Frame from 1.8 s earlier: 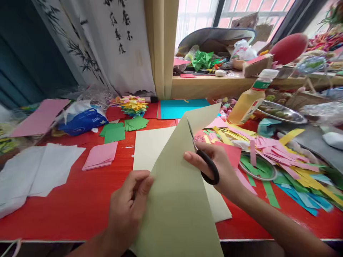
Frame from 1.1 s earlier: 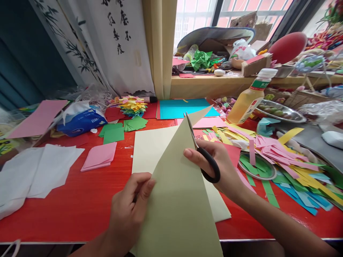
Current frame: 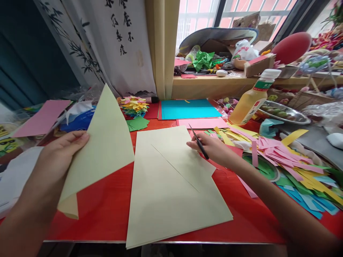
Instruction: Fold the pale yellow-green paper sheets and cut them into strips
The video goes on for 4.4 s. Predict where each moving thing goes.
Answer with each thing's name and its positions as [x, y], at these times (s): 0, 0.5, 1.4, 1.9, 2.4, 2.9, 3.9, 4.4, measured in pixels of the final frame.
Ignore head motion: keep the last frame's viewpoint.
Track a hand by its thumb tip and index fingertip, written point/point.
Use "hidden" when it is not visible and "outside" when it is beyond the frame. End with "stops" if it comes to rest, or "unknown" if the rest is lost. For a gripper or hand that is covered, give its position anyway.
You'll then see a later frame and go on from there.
folded pale yellow-green paper sheet: [132, 173] [101, 159] [153, 156] [175, 143] [176, 145] [178, 144] [179, 144] [172, 146]
pale yellow-green paper offcut strip: [182, 157] [181, 164] [173, 184] stops
right hand: [189, 143]/[194, 145] [186, 149]/[191, 154] [199, 141]/[195, 140] [193, 144]/[190, 148] [193, 143]/[189, 144] [200, 133]/[188, 138] [201, 132]/[187, 133] [194, 144]/[184, 141]

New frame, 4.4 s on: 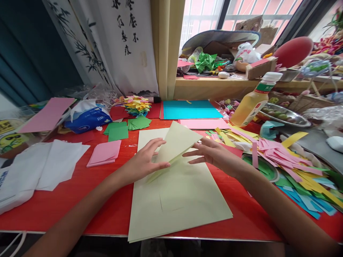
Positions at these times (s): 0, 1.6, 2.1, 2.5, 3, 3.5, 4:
folded pale yellow-green paper sheet: [175, 145] [179, 143] [181, 165] [167, 129] [184, 157] [182, 188] [212, 193]
left hand: [171, 163]/[171, 142] [149, 140]/[147, 127] [158, 154]/[161, 150] [141, 140]/[138, 140] [159, 165]/[172, 149] [175, 138]/[176, 129] [174, 134]/[174, 136]
right hand: [196, 143]/[186, 140] [203, 139]/[203, 136] [206, 148]/[199, 146] [216, 127]/[199, 126] [199, 141]/[193, 137] [193, 147]/[186, 140] [198, 145]/[193, 145]

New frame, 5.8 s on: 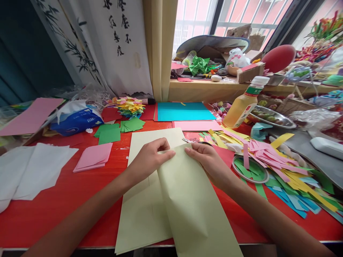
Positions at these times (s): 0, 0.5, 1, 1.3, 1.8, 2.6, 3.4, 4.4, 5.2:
folded pale yellow-green paper sheet: [196, 203] [197, 203] [197, 199] [197, 197] [196, 196] [198, 196] [197, 194] [194, 204] [192, 203]
left hand: [174, 151]/[167, 157] [174, 151]/[167, 156] [172, 146]/[162, 152] [172, 144]/[163, 151] [173, 145]/[162, 149] [172, 145]/[162, 149] [168, 140]/[165, 144] [179, 149]/[175, 159] [175, 153]/[170, 163]
right hand: [186, 149]/[179, 151] [187, 148]/[179, 150] [192, 142]/[187, 145] [195, 141]/[189, 145] [194, 141]/[185, 140] [195, 142]/[188, 138] [200, 137]/[193, 130] [187, 151]/[180, 153] [186, 153]/[177, 152]

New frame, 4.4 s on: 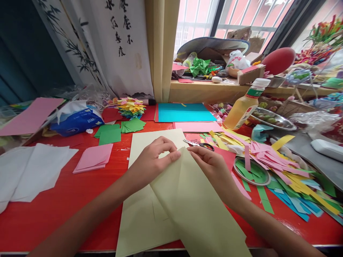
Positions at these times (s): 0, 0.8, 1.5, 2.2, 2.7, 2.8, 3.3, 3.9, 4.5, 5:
folded pale yellow-green paper sheet: [197, 207] [195, 206] [196, 207] [200, 206] [200, 206] [200, 206] [207, 204] [212, 197] [200, 198] [199, 199]
left hand: [181, 151]/[178, 161] [178, 154]/[173, 165] [180, 156]/[174, 166] [181, 153]/[176, 159] [180, 153]/[175, 158] [180, 154]/[175, 158] [177, 155]/[170, 161] [171, 147]/[164, 155] [170, 145]/[168, 145] [165, 146]/[168, 150]
right hand: [189, 153]/[182, 155] [188, 155]/[180, 154] [187, 156]/[181, 160] [190, 153]/[186, 157] [190, 154]/[185, 157] [190, 154]/[185, 157] [194, 146]/[191, 148] [202, 137]/[199, 137] [198, 141]/[195, 142] [198, 140]/[195, 143]

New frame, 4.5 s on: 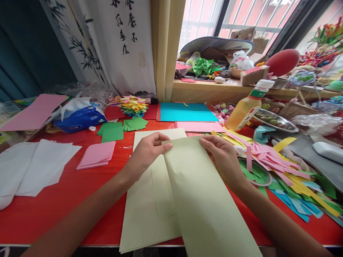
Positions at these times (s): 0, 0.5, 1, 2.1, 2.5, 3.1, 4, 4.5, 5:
folded pale yellow-green paper sheet: [204, 196] [202, 197] [195, 200] [203, 194] [201, 190] [200, 185] [202, 175] [202, 168] [203, 163]
left hand: [174, 144]/[172, 143] [169, 145]/[172, 148] [167, 144]/[170, 147] [177, 149]/[179, 149] [181, 152]/[184, 154] [184, 157]/[188, 155] [189, 161]/[189, 165] [191, 165]/[190, 167] [189, 168]/[188, 167]
right hand: [202, 140]/[198, 142] [202, 140]/[198, 142] [195, 145]/[194, 148] [204, 139]/[203, 142] [207, 137]/[206, 140] [210, 135]/[208, 137] [218, 130]/[216, 132] [223, 129]/[220, 131] [228, 127]/[225, 127]

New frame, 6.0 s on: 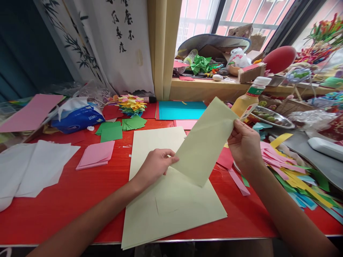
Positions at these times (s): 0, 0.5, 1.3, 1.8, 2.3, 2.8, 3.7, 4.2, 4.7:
folded pale yellow-green paper sheet: [205, 143] [182, 182] [189, 187] [200, 194] [198, 199] [200, 186] [190, 185] [150, 191] [144, 194]
left hand: [179, 156]/[177, 163] [168, 142]/[168, 141] [167, 142]/[167, 138] [193, 161]/[202, 146] [173, 146]/[176, 146] [168, 140]/[173, 138] [170, 138]/[174, 129] [170, 141]/[174, 146] [167, 149]/[169, 161]
right hand: [238, 120]/[236, 118] [201, 132]/[192, 137] [193, 143]/[190, 144] unknown

